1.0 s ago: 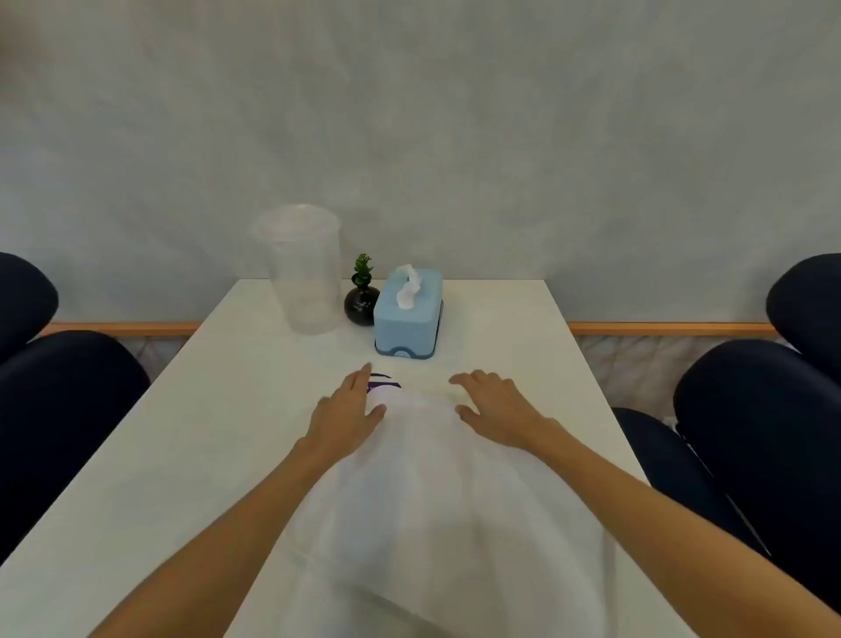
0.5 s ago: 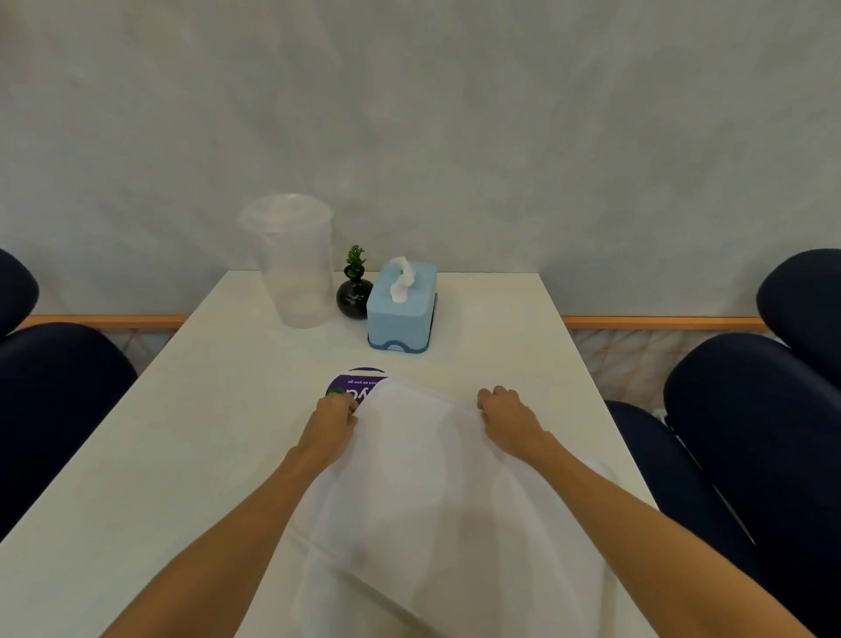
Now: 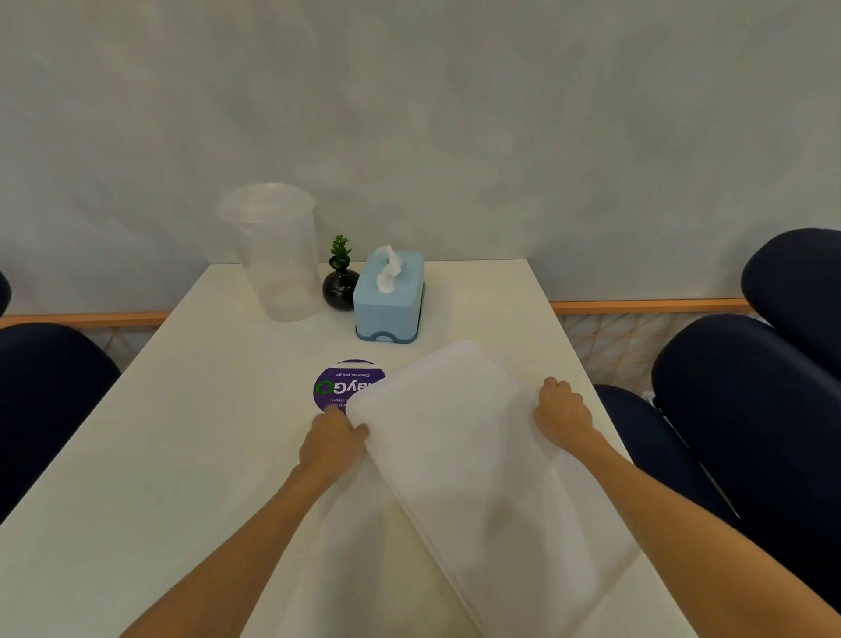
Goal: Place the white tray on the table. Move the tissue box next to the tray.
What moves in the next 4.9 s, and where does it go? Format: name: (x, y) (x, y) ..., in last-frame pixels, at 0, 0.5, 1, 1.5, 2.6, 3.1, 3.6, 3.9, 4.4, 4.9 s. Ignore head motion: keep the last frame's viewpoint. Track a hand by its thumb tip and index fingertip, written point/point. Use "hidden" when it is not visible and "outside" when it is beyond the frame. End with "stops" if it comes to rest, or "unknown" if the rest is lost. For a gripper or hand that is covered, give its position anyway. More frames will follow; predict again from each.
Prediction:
white plastic tray: (489, 476) (511, 452) (515, 425) (511, 426) (496, 390) stops
light blue tissue box: (389, 296) (389, 296) (389, 296) (389, 296) (390, 286) (437, 258) (472, 264) (474, 262) (479, 254) (479, 250)
left hand: (363, 427)/(341, 421) (411, 399)/(401, 394) (427, 366)/(420, 361) (425, 362)/(414, 352) (420, 316)/(350, 286) (438, 284)/(399, 248) (452, 275)/(441, 246) (460, 275)/(444, 246) (464, 263)/(438, 239) (446, 272)/(438, 244)
right hand: (552, 404)/(550, 394) (586, 408)/(590, 399) (587, 387)/(592, 380) (587, 374)/(590, 377) (402, 255)/(415, 253) (467, 236)/(480, 236) (499, 252)/(518, 254) (498, 251)/(520, 254) (502, 243)/(525, 249) (507, 276)/(514, 275)

